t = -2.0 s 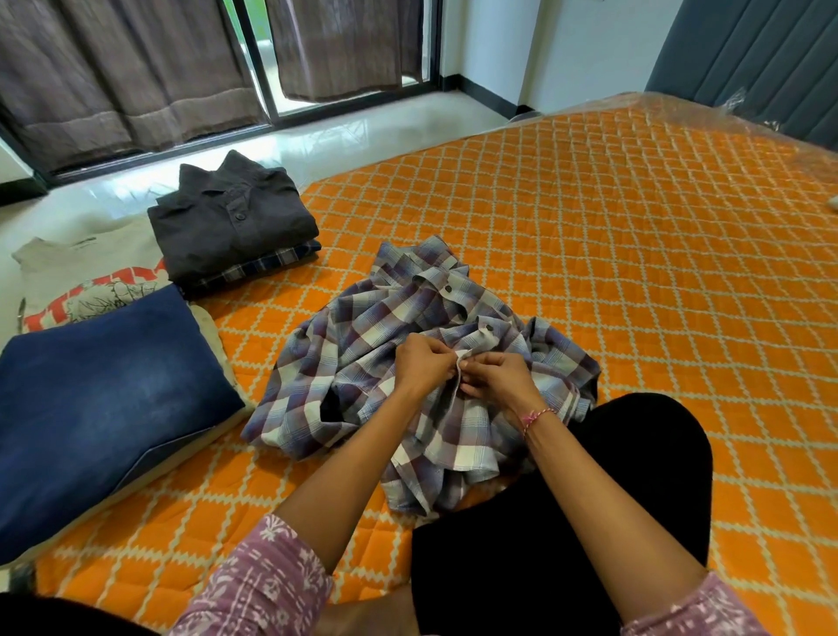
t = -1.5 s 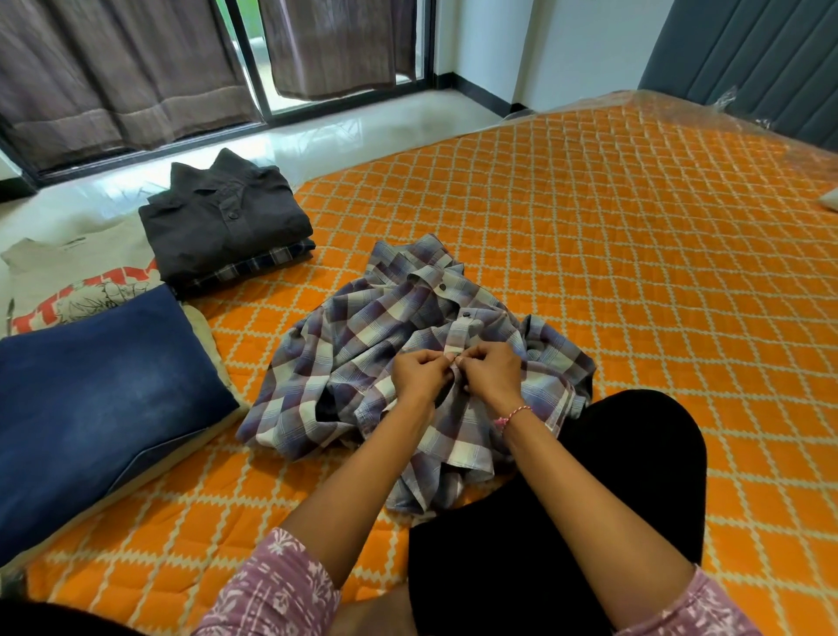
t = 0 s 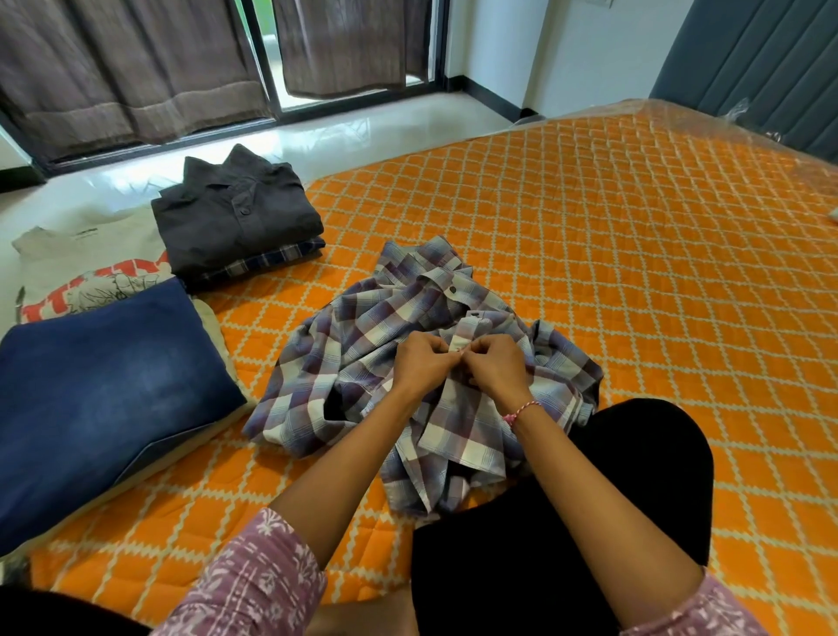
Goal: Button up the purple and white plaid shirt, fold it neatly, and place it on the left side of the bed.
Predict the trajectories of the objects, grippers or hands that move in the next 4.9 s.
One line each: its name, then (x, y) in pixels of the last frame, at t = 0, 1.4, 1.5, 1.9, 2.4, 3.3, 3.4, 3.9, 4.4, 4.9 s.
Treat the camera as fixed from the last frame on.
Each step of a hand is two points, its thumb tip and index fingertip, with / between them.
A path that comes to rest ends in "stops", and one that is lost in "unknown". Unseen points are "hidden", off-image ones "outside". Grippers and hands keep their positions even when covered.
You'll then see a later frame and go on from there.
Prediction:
purple and white plaid shirt: (411, 344) (429, 375) (429, 369) (429, 293) (439, 235) (470, 155) (492, 78) (483, 106) (508, 60) (487, 166)
left hand: (457, 354)/(449, 368) (379, 289)/(369, 285) (375, 275)/(376, 278) (358, 146)/(373, 148) (376, 15)/(388, 13) outside outside outside outside outside/(350, 1)
right hand: (466, 356)/(457, 363) (451, 281)/(462, 279) (454, 266)/(460, 270) (485, 153)/(487, 151) (525, 109)/(518, 94) outside outside outside outside outside

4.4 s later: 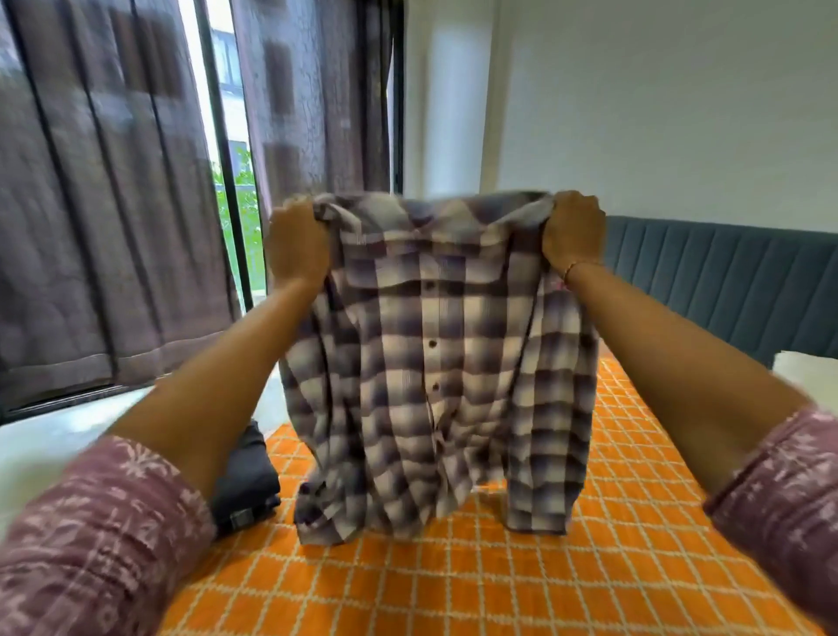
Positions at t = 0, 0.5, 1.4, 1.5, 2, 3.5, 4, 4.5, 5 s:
purple and white plaid shirt: (432, 367) (428, 435) (423, 274) (425, 286) (425, 451) (430, 520) (453, 529) (463, 543) (465, 543)
left hand: (304, 230)/(307, 227) (315, 325)/(317, 326) (350, 243)/(353, 216) (350, 283)/(354, 256) (350, 518)/(348, 495) (453, 591)/(431, 553) outside/(442, 582) (454, 593)/(436, 569) (326, 540)/(322, 555)
right hand: (565, 218)/(562, 216) (539, 311)/(540, 314) (520, 212)/(509, 195) (518, 248)/(511, 233) (514, 513)/(510, 487) (552, 549)/(554, 572) unknown

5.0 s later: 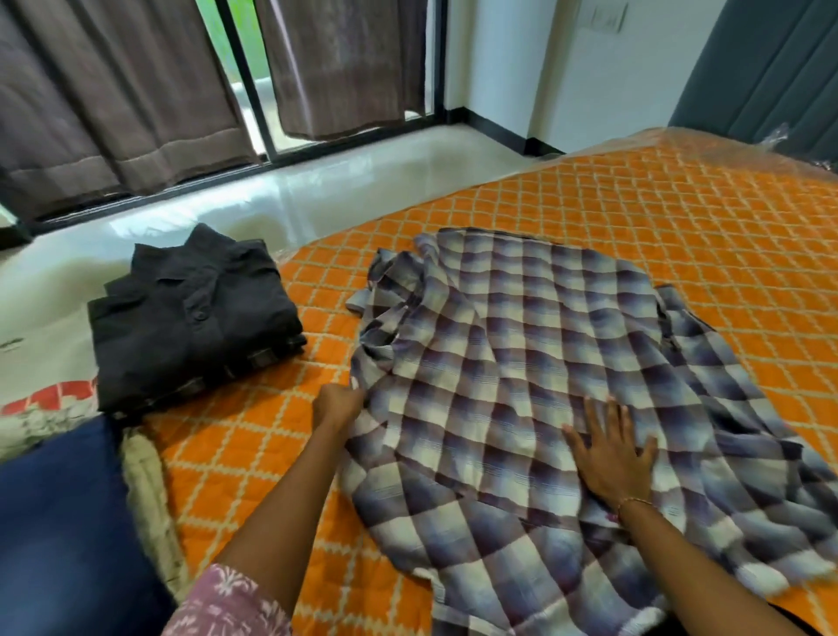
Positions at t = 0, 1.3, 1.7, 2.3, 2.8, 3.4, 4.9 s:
purple and white plaid shirt: (530, 400) (555, 387) (566, 403) (568, 429) (552, 452) (554, 472) (538, 391)
left hand: (362, 386)/(358, 401) (482, 446)/(463, 398) (485, 474)/(460, 433) (429, 516)/(403, 463) (382, 564)/(391, 515) (403, 587)/(397, 547) (462, 276)/(454, 283)
right hand: (566, 428)/(590, 399) (567, 343)/(533, 338) (523, 333)/(527, 341) (607, 454)/(643, 444) (508, 519)/(505, 491) (509, 501)/(509, 516) (520, 281)/(520, 275)

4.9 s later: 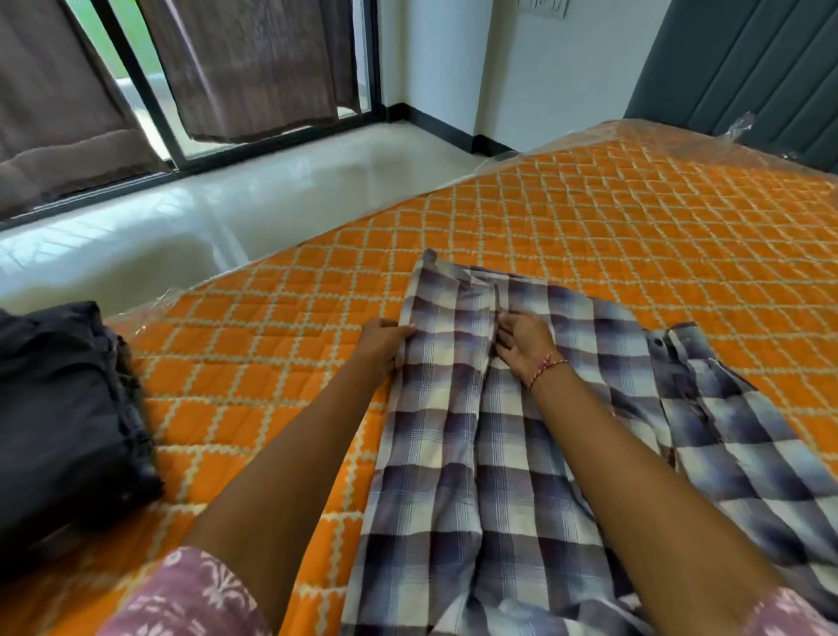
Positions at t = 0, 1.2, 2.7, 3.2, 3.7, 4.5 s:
purple and white plaid shirt: (537, 492) outside (606, 622) outside (590, 597) (589, 583)
left hand: (417, 328)/(407, 336) outside outside outside outside/(664, 595) outside/(761, 564)
right hand: (496, 329)/(495, 318) (649, 598)/(716, 558) (683, 441)/(661, 447) unknown

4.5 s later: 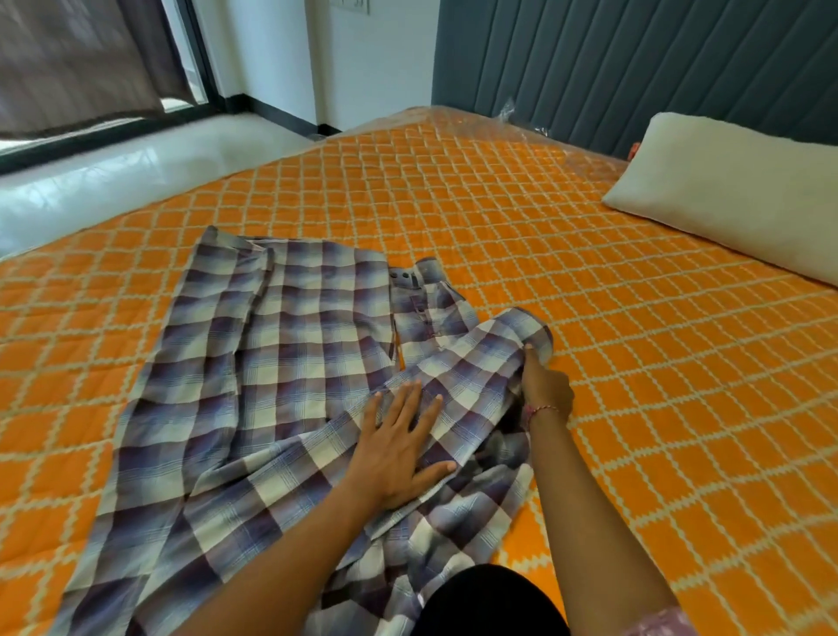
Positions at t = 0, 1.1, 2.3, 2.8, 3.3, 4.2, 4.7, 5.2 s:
purple and white plaid shirt: (321, 439) (300, 419) (261, 472) (270, 481) (290, 477) (204, 534) (179, 535) (174, 545)
left hand: (455, 453)/(433, 397) (257, 250)/(296, 255) (149, 524)/(131, 531) (193, 588)/(194, 548) (335, 430)/(332, 408) outside outside outside
right hand: (526, 347)/(518, 382) (309, 185)/(315, 205) (248, 419)/(300, 402) (355, 429)/(386, 390) (481, 359)/(479, 371) outside/(234, 603) outside/(182, 612) outside

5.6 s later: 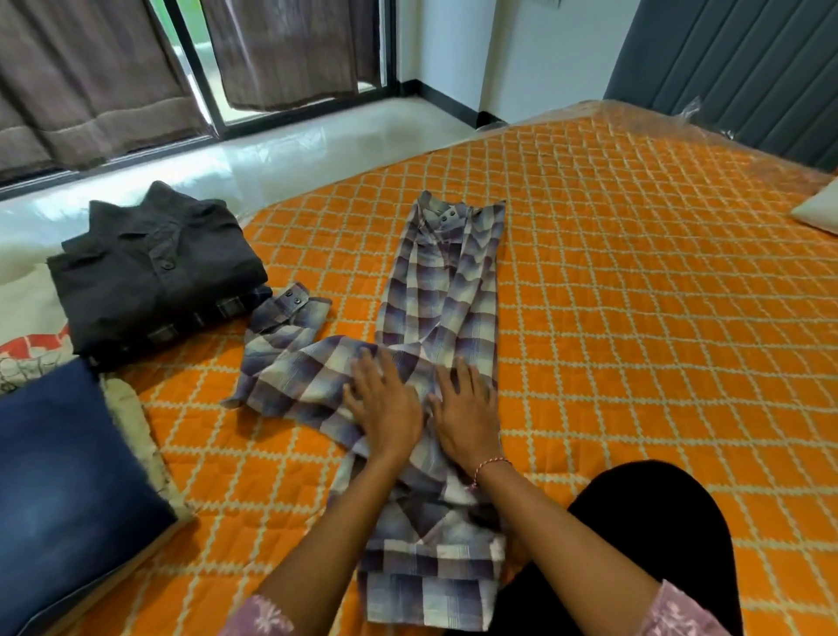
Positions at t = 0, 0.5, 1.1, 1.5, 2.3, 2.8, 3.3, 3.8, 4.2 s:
purple and white plaid shirt: (429, 380) (445, 353) (437, 325) (438, 340) (434, 379) (424, 384) (434, 367) (431, 362) (434, 345)
left hand: (405, 376)/(370, 342) (468, 266)/(468, 276) (438, 227)/(441, 225) (422, 223)/(422, 213) (328, 356)/(307, 340) (237, 317)/(256, 327) (418, 273)/(427, 284) (447, 274)/(442, 291) (442, 252)/(443, 241)
right hand: (431, 391)/(438, 371) (476, 253)/(480, 258) (436, 238)/(451, 221) (447, 249)/(455, 235) (414, 342)/(434, 314) (361, 426)/(344, 398) (424, 248)/(415, 249) (484, 291)/(477, 300) (466, 237)/(455, 227)

